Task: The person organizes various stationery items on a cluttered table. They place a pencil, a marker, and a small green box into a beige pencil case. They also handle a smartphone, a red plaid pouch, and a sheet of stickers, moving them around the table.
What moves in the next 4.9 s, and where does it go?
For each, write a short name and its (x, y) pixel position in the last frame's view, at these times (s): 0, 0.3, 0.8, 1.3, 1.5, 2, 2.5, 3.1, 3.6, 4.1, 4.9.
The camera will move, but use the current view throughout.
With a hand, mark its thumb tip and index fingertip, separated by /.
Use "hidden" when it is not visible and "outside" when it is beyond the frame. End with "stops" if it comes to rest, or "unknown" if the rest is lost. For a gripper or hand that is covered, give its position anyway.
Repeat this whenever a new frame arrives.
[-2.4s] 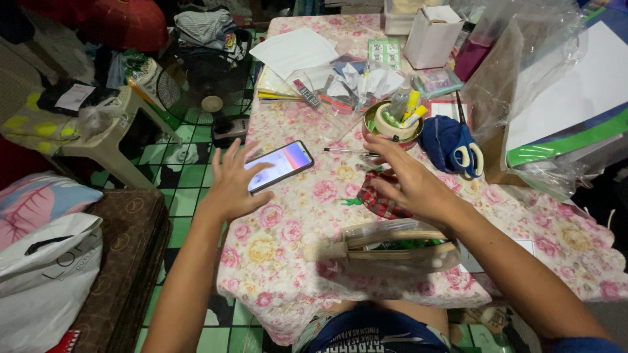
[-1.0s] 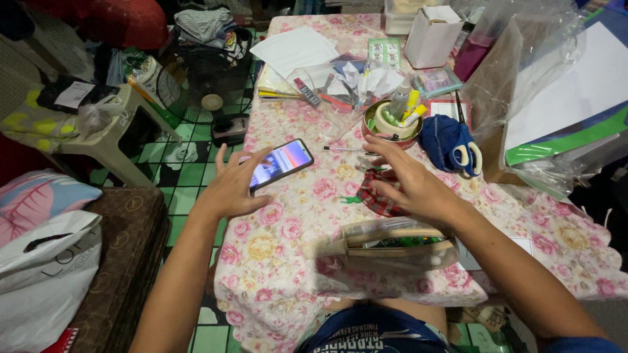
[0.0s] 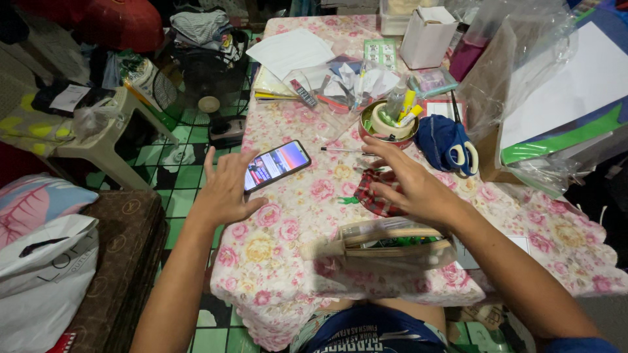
beige pencil case: (394, 247) (394, 247) (394, 247) (394, 247) (394, 247) (394, 247) (403, 245) (386, 245) (391, 247) (380, 247) (380, 247)
red plaid drawstring pouch: (383, 194) (383, 194) (383, 194) (383, 194) (383, 194) (383, 194) (383, 194) (383, 194) (383, 194) (390, 194) (423, 195)
clear pen with black cap: (348, 150) (348, 150) (348, 150) (348, 150) (348, 150) (356, 151) (459, 183) hidden hidden hidden hidden
clear bag of paper scraps: (339, 90) (339, 90) (339, 90) (339, 90) (350, 84) (356, 65) (334, 80) stops
left hand: (266, 204)/(255, 153) (267, 203)/(255, 150) (278, 198)/(267, 144) (310, 129)/(314, 113) (321, 116)/(326, 92) (353, 94)/(350, 64) (373, 244)/(379, 235) (358, 238)/(376, 224) (350, 244)/(370, 230) (367, 201)/(371, 191) (377, 201)/(380, 190)
right hand: (373, 189)/(366, 148) (373, 189)/(366, 147) (384, 177)/(381, 135) (420, 145)/(416, 128) (422, 149)/(417, 135) (368, 153)/(369, 151) (444, 200)/(439, 187) (422, 259)/(417, 254) (429, 200)/(429, 183) (410, 196)/(404, 188) (485, 165)/(482, 133)

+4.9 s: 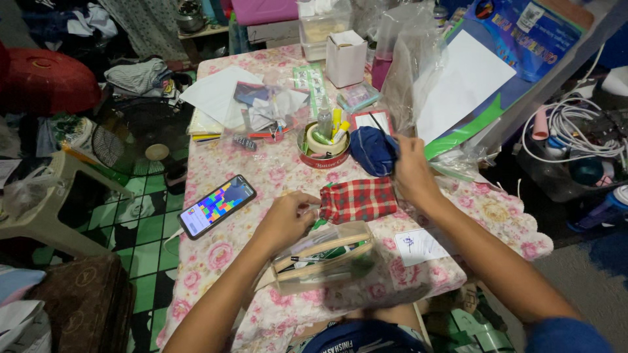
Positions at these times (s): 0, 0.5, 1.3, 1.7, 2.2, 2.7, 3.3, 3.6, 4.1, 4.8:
smartphone: (218, 207) (218, 207) (218, 207) (218, 207) (218, 207) (201, 203) (221, 190) (224, 198) (223, 200) (227, 194)
beige pencil case: (324, 257) (327, 244) (330, 252) (338, 250) (326, 251) (326, 251) (316, 256) (308, 243) (289, 213) (283, 209)
blue-handled scissors: (389, 140) (472, 190) (478, 198) stops
white paper slip with scribble: (424, 245) (424, 245) (422, 240) (418, 217) hidden hidden (267, 133) stops
left hand: (316, 214)/(318, 202) (314, 282)/(317, 234) (295, 279)/(296, 252) (335, 251)/(334, 221) (221, 165)/(223, 154) (222, 181)/(220, 174) (222, 182)/(206, 162) (218, 199)/(201, 174) (215, 210)/(165, 176) (224, 217)/(182, 171)
right hand: (405, 161)/(396, 134) (490, 214)/(479, 202) (426, 258)/(424, 223) (420, 214)/(399, 206) (273, 177)/(272, 166) (265, 142)/(257, 131) (334, 273)/(291, 230) (316, 248)/(292, 230) (290, 215)/(268, 208) (289, 211)/(265, 204)

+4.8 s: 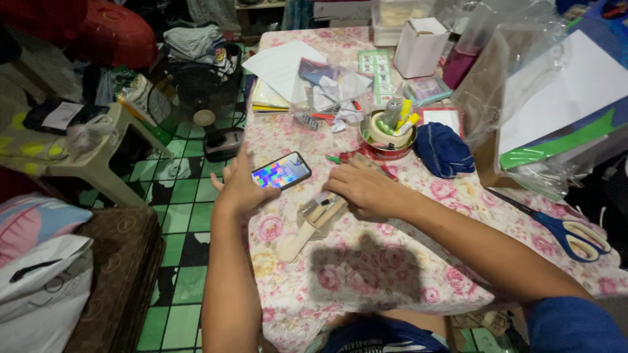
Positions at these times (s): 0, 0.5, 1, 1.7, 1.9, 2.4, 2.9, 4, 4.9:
smartphone: (278, 175) (272, 170) (267, 159) (258, 163) stops
beige pencil case: (336, 199) (308, 195) (307, 156) (309, 153) stops
red plaid drawstring pouch: (373, 165) (373, 165) (373, 165) (402, 164) (461, 180) (535, 229) (523, 238) (493, 235) outside
left hand: (276, 198)/(242, 144) (280, 194)/(243, 143) (282, 173)/(238, 141) (330, 179)/(316, 135) (388, 191)/(385, 161) (444, 219)/(449, 178) (452, 214)/(453, 190) (418, 219)/(419, 203) (417, 201)/(420, 182)
right hand: (348, 203)/(326, 192) (315, 198)/(299, 196) (311, 155)/(298, 148) (384, 161)/(378, 151) (418, 159)/(395, 152) (454, 187)/(453, 175) (474, 196)/(474, 187) (544, 214)/(542, 210) outside

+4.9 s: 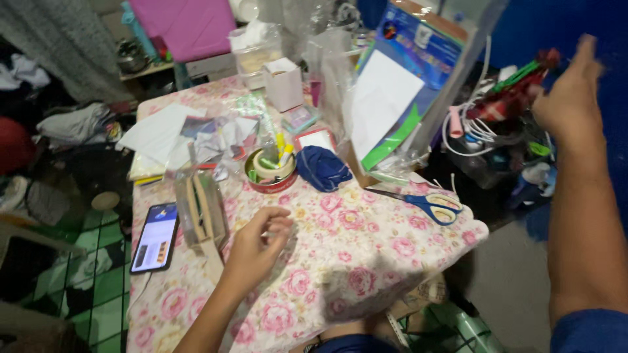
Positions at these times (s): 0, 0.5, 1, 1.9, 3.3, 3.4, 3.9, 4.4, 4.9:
beige pencil case: (200, 208) (200, 208) (200, 208) (200, 208) (200, 208) (200, 208) (200, 208) (212, 201) (220, 210)
blue cloth: (323, 168) (323, 168) (323, 168) (306, 172) (428, 178) (428, 177) (406, 196) (390, 215) (391, 222)
round red tin with tape and markers: (271, 169) (271, 169) (271, 169) (271, 169) (276, 169) (289, 163) (309, 154) (316, 154) (316, 154)
large clear plastic bag with red card: (336, 98) (338, 110) (318, 98) (278, 253) (321, 285) stops
left hand: (285, 233)/(284, 215) (279, 235)/(281, 225) (281, 237)/(267, 208) (190, 268)/(183, 229) (268, 179)/(268, 174) (280, 173)/(282, 168) (293, 164)/(285, 162) (231, 221)/(209, 214) (224, 222)/(215, 225)
right hand: (534, 90)/(588, 41) (332, 149)/(328, 115) (335, 120)/(326, 70) (295, 186)/(300, 154) (416, 194)/(449, 174) (416, 194)/(450, 174) (405, 214)/(420, 189) (397, 258)/(388, 220) (426, 219)/(429, 191)

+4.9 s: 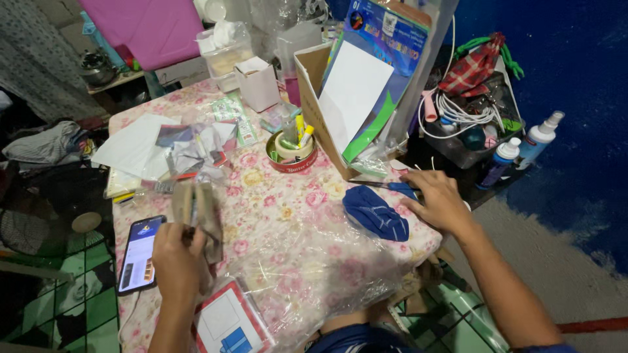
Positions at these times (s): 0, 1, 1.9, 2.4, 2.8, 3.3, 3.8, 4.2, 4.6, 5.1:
beige pencil case: (197, 218) (246, 207) (250, 213) (262, 216) (259, 213) (249, 216) (232, 210) (236, 184) (318, 94) (361, 117)
blue-handled scissors: (400, 187) (379, 90) (338, 105) hidden hidden hidden hidden hidden hidden hidden
left hand: (199, 231)/(190, 234) (243, 225)/(235, 224) (233, 245)/(225, 231) (233, 212)/(225, 194) (234, 195)/(235, 180) (217, 183)/(226, 171) (208, 182)/(209, 169) (206, 178)/(175, 163) (219, 174)/(212, 150) (282, 227)/(284, 197)
right hand: (404, 204)/(404, 176) (389, 102)/(376, 101) (297, 128)/(288, 121) (245, 182)/(246, 179) (250, 173)/(247, 172) (224, 181)/(221, 174) (229, 231)/(227, 223) (242, 182)/(249, 164) (344, 84)/(335, 66) (357, 76)/(348, 59)

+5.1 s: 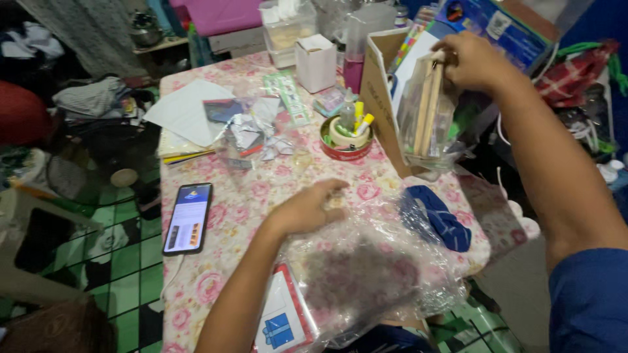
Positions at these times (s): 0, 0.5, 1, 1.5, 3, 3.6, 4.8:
clear bag of paper scraps: (247, 129) (247, 129) (248, 133) (255, 91) (211, 107) (213, 101) (215, 113)
blue cloth: (436, 218) (428, 222) (472, 198) (480, 195) (454, 201) stops
green sticker sheet in clear sleeve: (287, 98) (287, 98) (287, 98) (287, 98) (279, 102) (275, 91) (349, 126)
left hand: (344, 215)/(347, 184) (340, 229)/(350, 214) (240, 171)/(235, 154) (226, 83)/(200, 58) (201, 132)/(180, 123) (202, 124)/(184, 116) (279, 154)/(281, 140)
right hand: (443, 68)/(436, 48) (431, 242)/(420, 199) (477, 206)/(484, 180) (484, 206)/(500, 180) (283, 127)/(284, 123) (280, 51)/(275, 44) (419, 110)/(434, 65)

